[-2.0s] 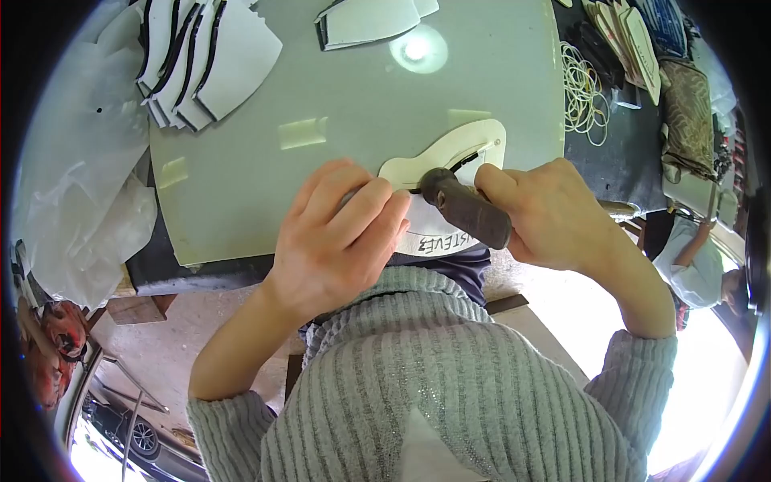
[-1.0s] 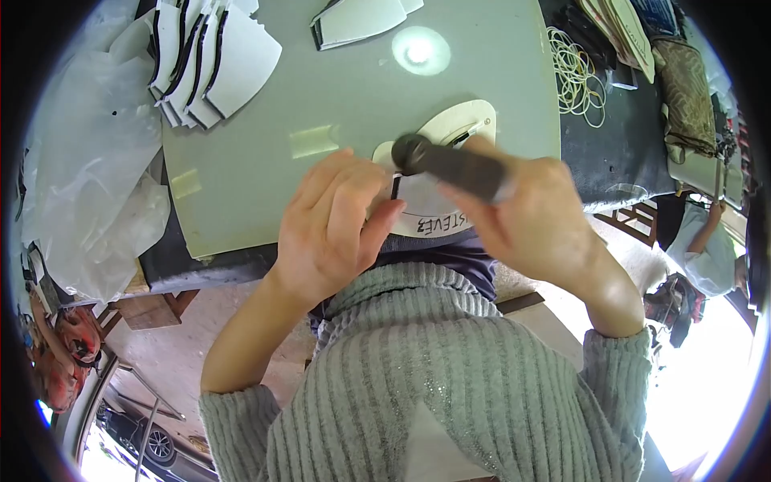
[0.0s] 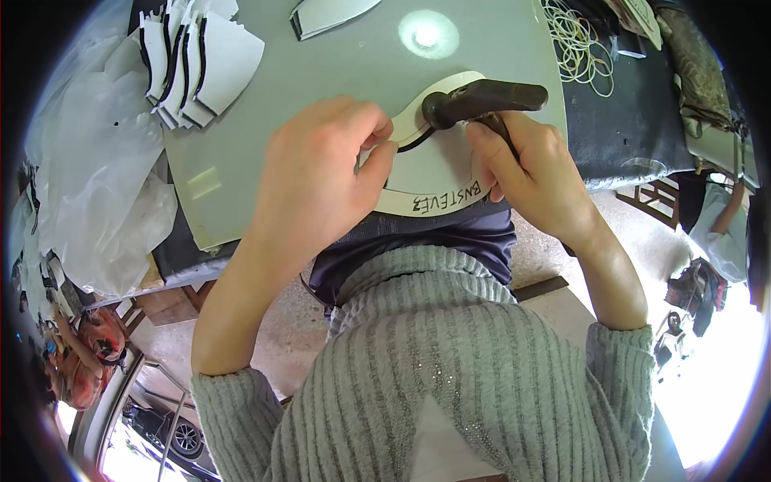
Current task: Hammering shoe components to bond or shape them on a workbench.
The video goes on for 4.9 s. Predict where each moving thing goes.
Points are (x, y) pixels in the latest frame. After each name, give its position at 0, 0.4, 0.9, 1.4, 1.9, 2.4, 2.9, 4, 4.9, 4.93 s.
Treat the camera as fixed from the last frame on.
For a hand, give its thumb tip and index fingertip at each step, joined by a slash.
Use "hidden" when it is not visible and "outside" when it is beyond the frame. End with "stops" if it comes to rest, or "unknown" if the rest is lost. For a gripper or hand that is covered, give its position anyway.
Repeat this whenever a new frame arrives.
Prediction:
cobbler's hammer with wooden handle: (485, 108) (475, 113) (475, 112) (477, 133) (454, 204) (452, 205) (455, 169) (477, 103) (514, 105) (514, 104)
white shoe piece with black trim: (432, 161) (433, 165) (437, 166) (426, 167) (442, 152) (440, 150) (420, 177) (431, 163) (437, 160) (440, 159)
left hand: (381, 144)/(375, 134) (379, 150)/(375, 147) (394, 167)/(381, 127) (386, 177)/(384, 169) (375, 168)/(375, 169) (358, 188)/(386, 159) (349, 191)/(381, 157) (373, 204)/(385, 175) (459, 181)/(413, 145) (462, 180)/(415, 145)
right hand: (469, 131)/(477, 138) (453, 173)/(470, 133) (455, 169)/(469, 118) (455, 177)/(481, 148) (449, 216)/(491, 202) (447, 217)/(487, 202) (449, 185)/(486, 165) (473, 125)/(513, 123) (487, 105)/(489, 121) (487, 104)/(489, 120)

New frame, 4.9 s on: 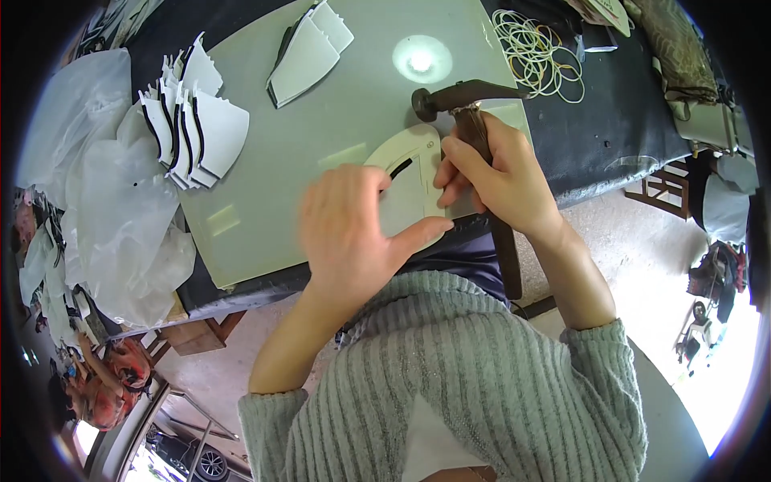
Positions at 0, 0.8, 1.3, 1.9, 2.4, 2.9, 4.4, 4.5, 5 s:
cobbler's hammer with wooden handle: (473, 134) (431, 119) (429, 115) (437, 131) (469, 74) (459, 70) (448, 141) (450, 141) (446, 116)
cream template marked BNSTEVE3: (402, 193) (373, 190) stops
white shoe piece with black trim: (400, 201) (279, 156) (205, 133) stops
white shoe piece with black trim: (301, 65) (301, 65) (301, 65) (316, 53) (343, 64) (382, 81) (360, 148) (361, 150) (378, 172)
left hand: (433, 213)/(385, 189) (369, 164)/(354, 173) (185, 139)/(182, 159) (334, 82)/(319, 52) (311, 61)/(302, 47) (389, 116)/(355, 66) (366, 151)/(358, 149) (367, 151)/(357, 148) (383, 184)/(357, 185)
right hand: (446, 140)/(454, 153) (401, 140)/(426, 136) (402, 145)/(418, 132) (417, 146)/(445, 138) (432, 73)/(437, 86) (411, 87)/(434, 79) (424, 151)/(417, 139) (425, 153)/(417, 140) (422, 120)/(420, 115)

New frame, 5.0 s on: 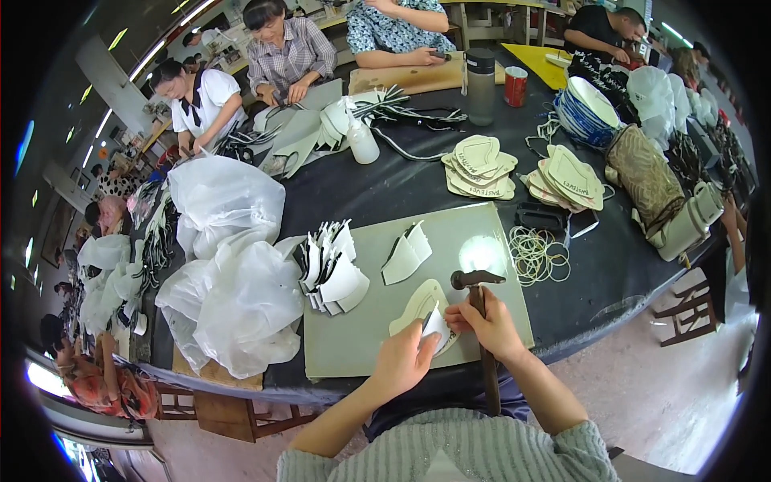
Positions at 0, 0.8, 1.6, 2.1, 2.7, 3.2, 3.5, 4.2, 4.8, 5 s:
cobbler's hammer with wooden handle: (477, 300) (479, 306) (472, 313) (471, 316) (474, 307) (475, 310) (474, 310) (461, 314) stops
white shoe piece with black trim: (435, 329) (415, 310) (417, 308) (411, 314) (417, 312) (429, 319) (428, 319) (423, 323) stops
left hand: (437, 336)/(422, 336) (416, 311)/(410, 301) (419, 312)/(407, 292) (411, 316)/(402, 304) (413, 314)/(405, 301) (425, 324)/(424, 303) (424, 325)/(420, 303) (409, 326)/(401, 306) (407, 329)/(401, 310) (408, 322)/(416, 300)
right hand: (463, 302)/(463, 300) (467, 310)/(466, 310) (460, 319)/(458, 316) (458, 322)/(458, 320) (462, 312)/(464, 316) (464, 316)/(461, 317) (462, 316)/(461, 316) (450, 324)/(449, 316) stops

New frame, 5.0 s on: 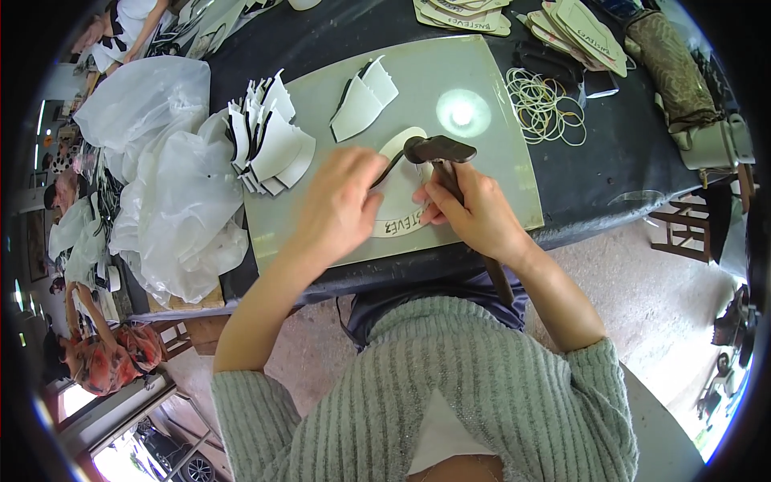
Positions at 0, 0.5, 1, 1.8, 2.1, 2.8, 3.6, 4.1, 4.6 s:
cobbler's hammer with wooden handle: (445, 171) (455, 145) (443, 153) (435, 148) (431, 160) (437, 184) (434, 171) (432, 185) (429, 184)
cream template marked BNSTEVE3: (399, 189) (408, 187) (404, 201) (405, 204) (406, 219) stops
white shoe piece with black trim: (398, 193) (409, 189) (409, 201) (412, 203) (409, 223) stops
left hand: (372, 189)/(380, 159) (379, 215)/(407, 181) (391, 245)/(404, 206) (423, 257)/(411, 201) (402, 254)/(396, 219) (398, 209)/(391, 188) (401, 210)/(405, 196) (397, 223)/(399, 203) (400, 216)/(402, 199)
right hand: (433, 186)/(429, 171) (438, 153)/(441, 155) (428, 162)/(433, 162) (423, 164)/(425, 161) (420, 174)/(422, 176) (447, 197)/(469, 189) (439, 186)/(466, 174) (437, 197)/(467, 185) (431, 196)/(464, 184)

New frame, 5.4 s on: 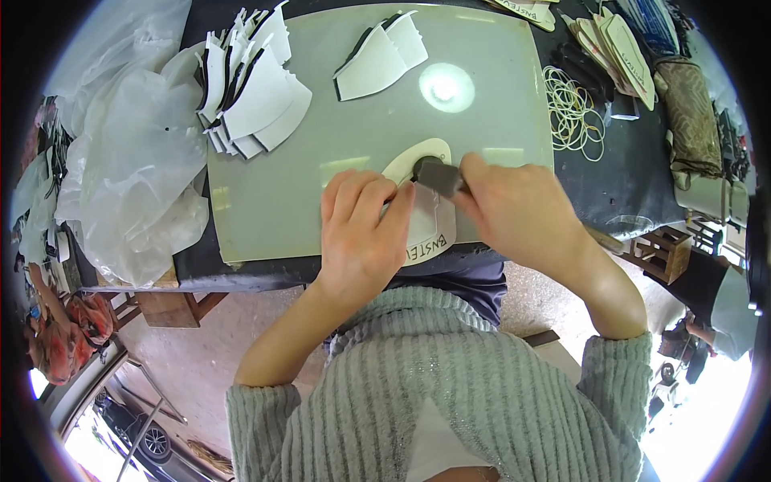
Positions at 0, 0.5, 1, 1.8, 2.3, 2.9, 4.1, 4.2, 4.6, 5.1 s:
cobbler's hammer with wooden handle: (443, 178) (459, 169) (452, 174) (436, 189) (440, 188) (431, 194) (420, 197) (420, 204) (426, 210) (411, 221)
white shoe piece with black trim: (420, 213) (419, 212) (420, 211) (418, 218) (415, 221) (415, 220) (407, 225) (410, 227) (406, 231) (400, 238)
left hand: (403, 205)/(410, 188) (395, 214)/(400, 197) (393, 214)/(402, 192) (390, 225)/(396, 205) (381, 223)/(392, 206) (384, 224)/(394, 205) (375, 230)/(379, 218) (379, 231)/(381, 218) (373, 239)/(371, 225) (376, 240)/(368, 225)
right hand: (447, 193)/(482, 187) (444, 195)/(480, 189) (441, 199)/(477, 193) (440, 206)/(471, 197) (441, 208)/(475, 199) (432, 212)/(466, 204) (424, 210)/(460, 198) (424, 218)/(459, 203) (432, 221)/(461, 199) (411, 234)/(447, 211)

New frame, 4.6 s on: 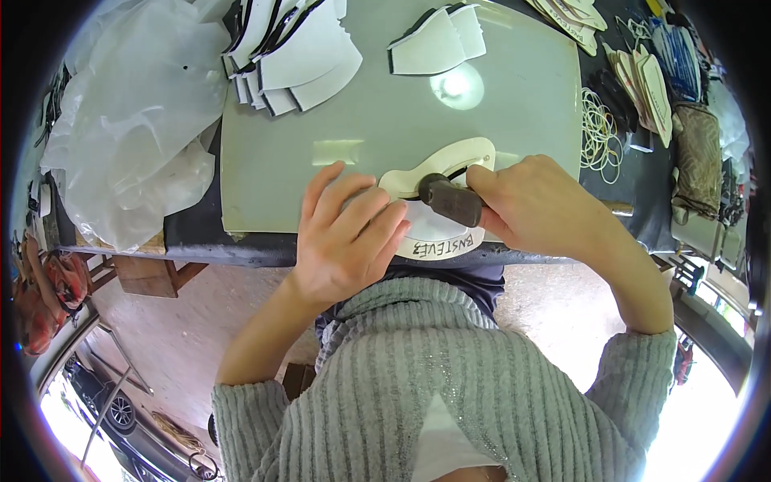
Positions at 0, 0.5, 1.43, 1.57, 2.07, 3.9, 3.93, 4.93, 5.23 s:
cobbler's hammer with wooden handle: (457, 202) (441, 212) (560, 137) (498, 169) (486, 173) (472, 142) (482, 129) (495, 135) (499, 142)
white shoe piece with black trim: (434, 222) (428, 228) (433, 212) (434, 211) (437, 202) (441, 210) (441, 211) (449, 209) (439, 209)
left hand: (395, 225)/(399, 209) (399, 226)/(397, 209) (390, 224)/(397, 202) (392, 223)/(399, 201) (387, 208)/(397, 189) (406, 213)/(414, 209) (405, 213)/(414, 209) (444, 186)/(441, 163) (420, 185)/(399, 145)
right hand: (462, 215)/(494, 197) (441, 226)/(479, 207) (514, 156)/(530, 168) (490, 186)/(520, 189) (491, 185)/(516, 184) (471, 172)/(498, 173) (473, 168)/(500, 169) (477, 154)/(494, 152) (477, 173)/(498, 168)

